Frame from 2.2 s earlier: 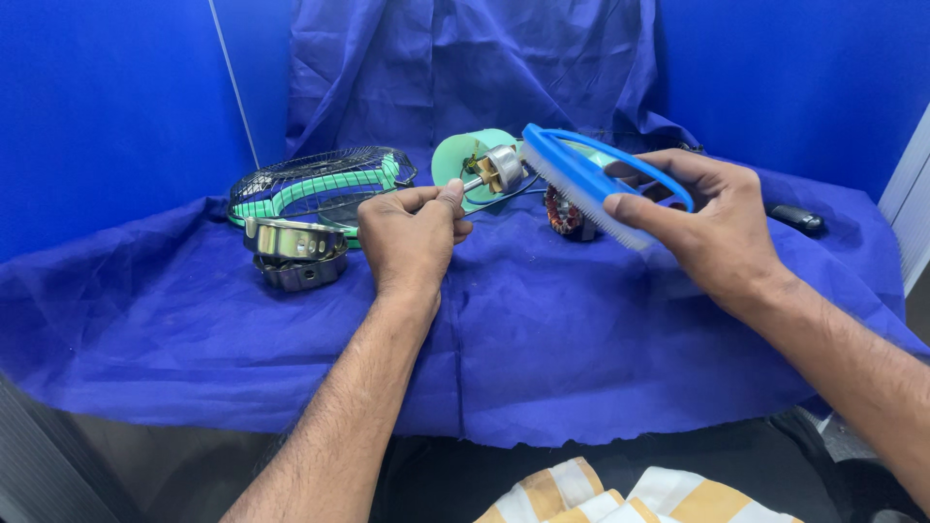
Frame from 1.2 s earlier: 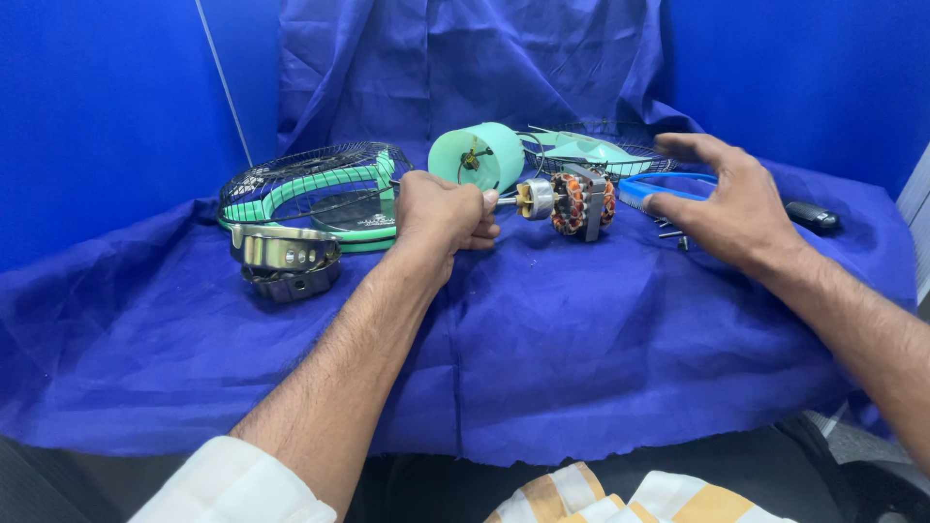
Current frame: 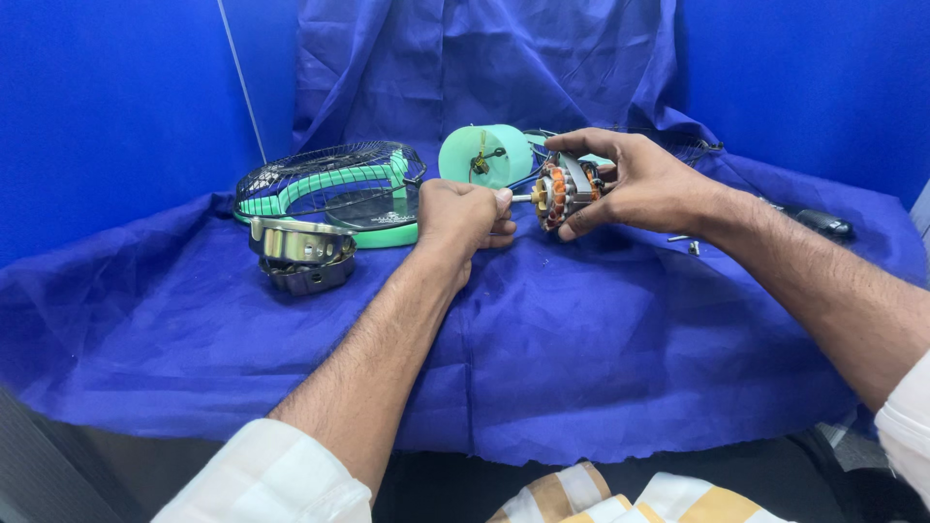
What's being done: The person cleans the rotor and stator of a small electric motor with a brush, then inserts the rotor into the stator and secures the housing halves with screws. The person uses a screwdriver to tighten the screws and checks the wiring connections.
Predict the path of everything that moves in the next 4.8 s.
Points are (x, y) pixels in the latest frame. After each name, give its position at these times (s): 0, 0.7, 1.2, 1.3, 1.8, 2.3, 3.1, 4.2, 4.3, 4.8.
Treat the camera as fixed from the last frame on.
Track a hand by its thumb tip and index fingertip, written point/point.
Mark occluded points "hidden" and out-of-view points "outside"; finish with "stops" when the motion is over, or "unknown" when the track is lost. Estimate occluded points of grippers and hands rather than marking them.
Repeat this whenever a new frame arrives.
metal rotor with shaft: (541, 198) (537, 194) (535, 192) (541, 191) (543, 203) (544, 211) (534, 219) stops
stator with copper windings: (571, 190) (549, 197) (562, 182) (569, 182) (576, 197) (569, 211) stops
metal rear motor housing half: (302, 241) (302, 241) (302, 241) (302, 241) (302, 241) (302, 241) (302, 241) (288, 197) (321, 173) (494, 206)
left hand: (506, 188)/(508, 202) (520, 203)/(535, 199) (523, 184)/(525, 195) (522, 182)/(525, 193) (512, 190)/(513, 203) (512, 202)/(508, 215) (502, 213)/(512, 200) (340, 221)/(235, 147) (372, 205)/(268, 122) (529, 237)/(445, 152)
right hand: (563, 236)/(551, 147) (541, 247)/(529, 133) (553, 235)/(553, 133) (561, 231)/(561, 131) (572, 243)/(571, 143) (570, 242)/(576, 143) (591, 243)/(594, 157) (613, 222)/(601, 170) stops

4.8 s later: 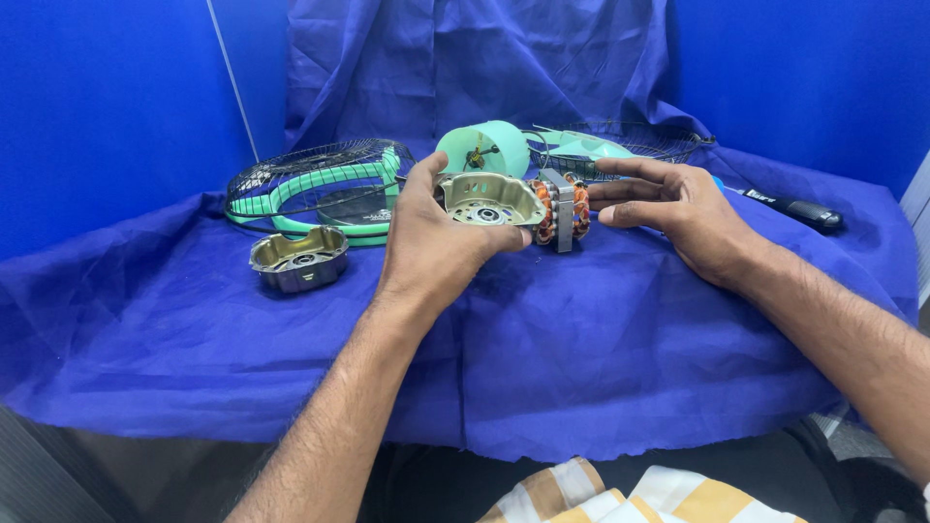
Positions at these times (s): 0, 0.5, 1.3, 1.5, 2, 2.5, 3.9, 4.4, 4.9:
metal rotor with shaft: (524, 219) (524, 219) (524, 219) (524, 219) (524, 219) (539, 212) (586, 168) (618, 169) (623, 176)
metal rear motor housing half: (490, 205) (531, 191) (426, 241) (413, 249) (353, 269) stops
metal front motor housing half: (299, 260) (299, 260) (299, 260) (299, 260) (299, 260) (299, 260) (299, 260) (316, 269) (299, 203)
left hand: (525, 236)/(441, 152) (577, 228)/(484, 144) (468, 256)/(413, 251) (449, 268)/(394, 264) (467, 235)/(463, 217) (489, 217)/(508, 212) (515, 152)/(521, 145) (338, 202)/(262, 151) (345, 229)/(247, 127)
right hand: (610, 218)/(596, 167) (629, 195)/(606, 156) (620, 199)/(602, 168) (618, 202)/(600, 171) (615, 211)/(599, 175) (600, 232)/(592, 184) (595, 195)/(584, 139) (621, 178)/(621, 149) (635, 169)/(630, 155)

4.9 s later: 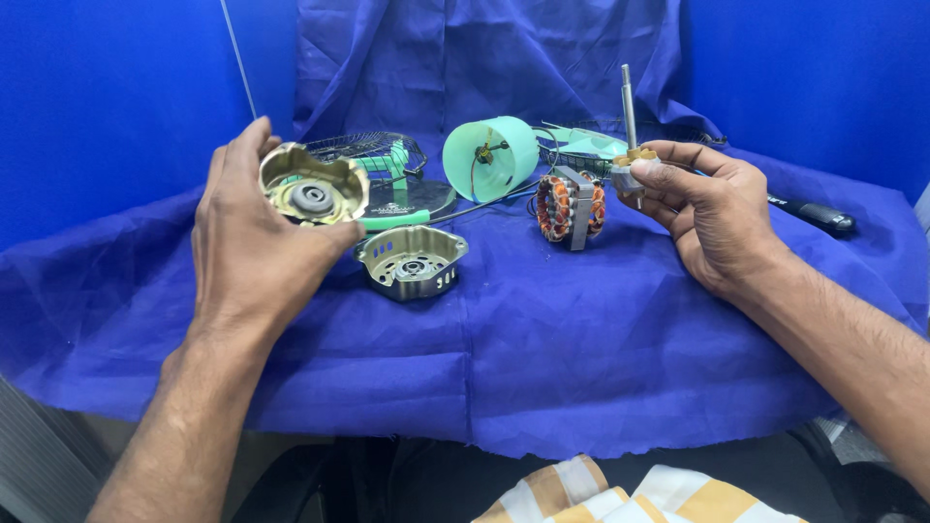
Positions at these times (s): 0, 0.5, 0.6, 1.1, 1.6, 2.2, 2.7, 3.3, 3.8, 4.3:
metal rotor with shaft: (635, 171) (641, 166) (642, 167) (645, 170) (649, 167) (648, 167) (612, 151) (605, 147) (587, 148) (572, 117)
metal front motor housing half: (314, 190) (560, 181) (551, 192) (529, 168) (523, 132) (474, 125) (499, 135) (511, 138) (557, 139) (548, 109)
left hand: (356, 220)/(261, 117) (600, 205)/(502, 120) (587, 221)/(501, 129) (563, 202)/(474, 113) (503, 129)/(513, 121) (408, 118)/(488, 94) (453, 100)/(499, 125) (482, 105)/(511, 129) (536, 132)/(530, 122) (522, 102)/(535, 94)
right hand: (647, 164)/(642, 150) (658, 158)/(649, 144) (660, 158)/(647, 145) (659, 159)/(646, 143) (670, 142)/(647, 150) (666, 139)/(645, 153) (601, 165)/(608, 123) (586, 179)/(602, 116) (572, 173)/(591, 124) (567, 139)/(580, 110)

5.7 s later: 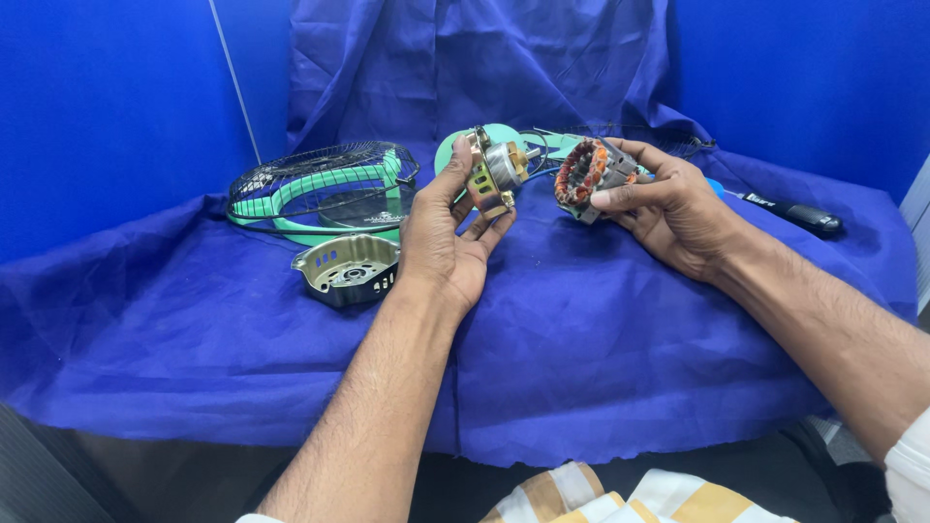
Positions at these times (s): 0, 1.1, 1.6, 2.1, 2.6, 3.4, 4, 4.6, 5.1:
metal rotor with shaft: (503, 164) (528, 165) (458, 187) (461, 182) (467, 180) hidden hidden hidden hidden
stator with copper windings: (593, 179) (585, 156) (555, 175) (547, 178) (549, 178) (534, 176) (535, 174) stops
metal front motor housing half: (484, 173) (506, 173) (514, 186) (511, 185) (517, 184) (505, 180) stops
left hand: (460, 146)/(476, 157) (477, 148)/(494, 169) (503, 163)/(504, 167) (502, 168)/(492, 164) (509, 167)/(509, 168) (502, 164)/(503, 161) (503, 167)/(504, 161) (493, 157)/(493, 158) (481, 153)/(499, 157)
right hand: (599, 200)/(592, 144) (577, 187)/(580, 114) (552, 220)/(553, 139) (545, 224)/(546, 143) (541, 203)/(544, 151) (550, 192)/(549, 137) (544, 201)/(540, 137) (536, 199)/(527, 123) (544, 199)/(534, 125)

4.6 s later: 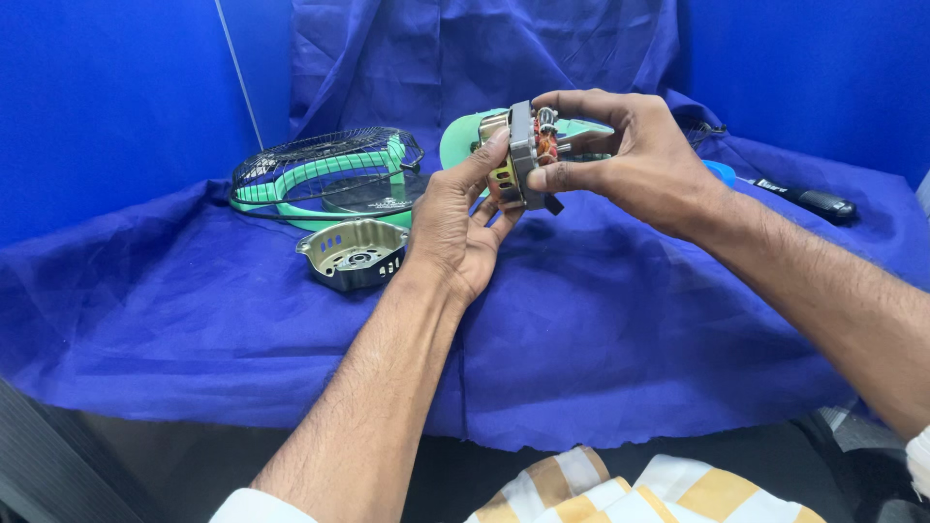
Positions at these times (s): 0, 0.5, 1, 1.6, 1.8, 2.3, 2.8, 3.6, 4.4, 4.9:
left hand: (496, 140)/(497, 142) (484, 135)/(502, 141) (488, 143)/(499, 146) (482, 152)/(487, 149) (486, 153)/(493, 146) (480, 145)/(494, 142) (477, 139)/(493, 144) (478, 134)/(488, 136) (480, 136)/(485, 128) (495, 131)/(499, 123)
right hand: (540, 183)/(532, 104) (548, 183)/(538, 106) (548, 179)/(541, 104) (550, 174)/(550, 106) (548, 177)/(545, 110) (531, 187)/(533, 112) (533, 204)/(520, 106) (519, 204)/(542, 89) (553, 132)/(545, 161) (549, 138)/(536, 148)

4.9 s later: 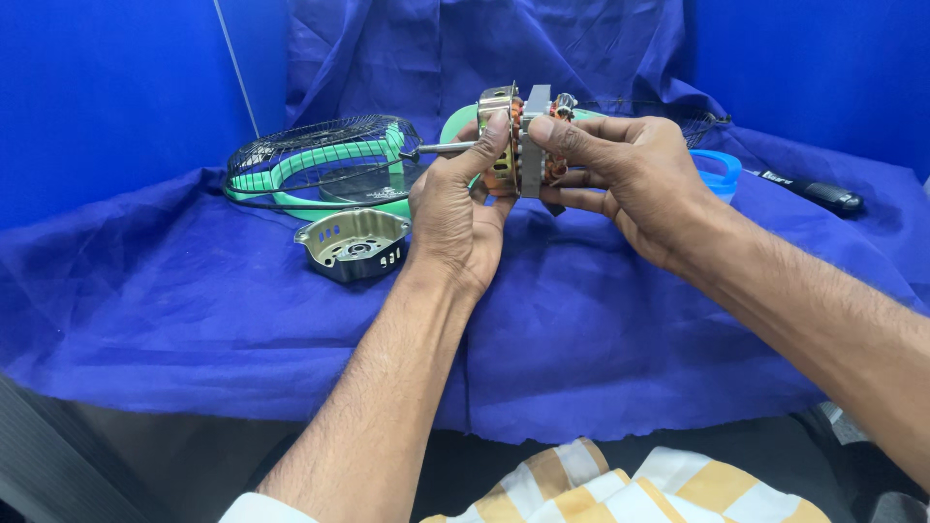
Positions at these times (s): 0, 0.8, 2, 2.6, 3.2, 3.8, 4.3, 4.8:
metal rotor with shaft: (448, 148) (457, 147) (455, 155) (446, 166) (446, 175) (446, 184) (471, 190) (471, 190)
stator with copper windings: (538, 144) (538, 142) (539, 153) (545, 175) (551, 196) (545, 202) stops
metal rear motor housing half: (355, 244) (355, 244) (355, 244) (355, 244) (355, 244) (355, 244) (385, 223) (397, 122)
metal front motor housing half: (498, 141) (506, 142) (510, 156) (515, 176) (523, 194) (517, 199) stops
left hand: (495, 119)/(499, 111) (506, 128)/(513, 113) (515, 120)/(514, 142) (529, 135)/(517, 146) (515, 135)/(506, 161) (487, 177)/(484, 186) (431, 241)/(351, 181) (436, 140)/(347, 72)
right hand: (550, 126)/(536, 138) (545, 145)/(536, 137) (548, 188)/(539, 139) (552, 200)/(533, 171) (552, 225)/(536, 175) (550, 236)/(534, 166) (546, 232)/(537, 168) (547, 228)/(534, 170)

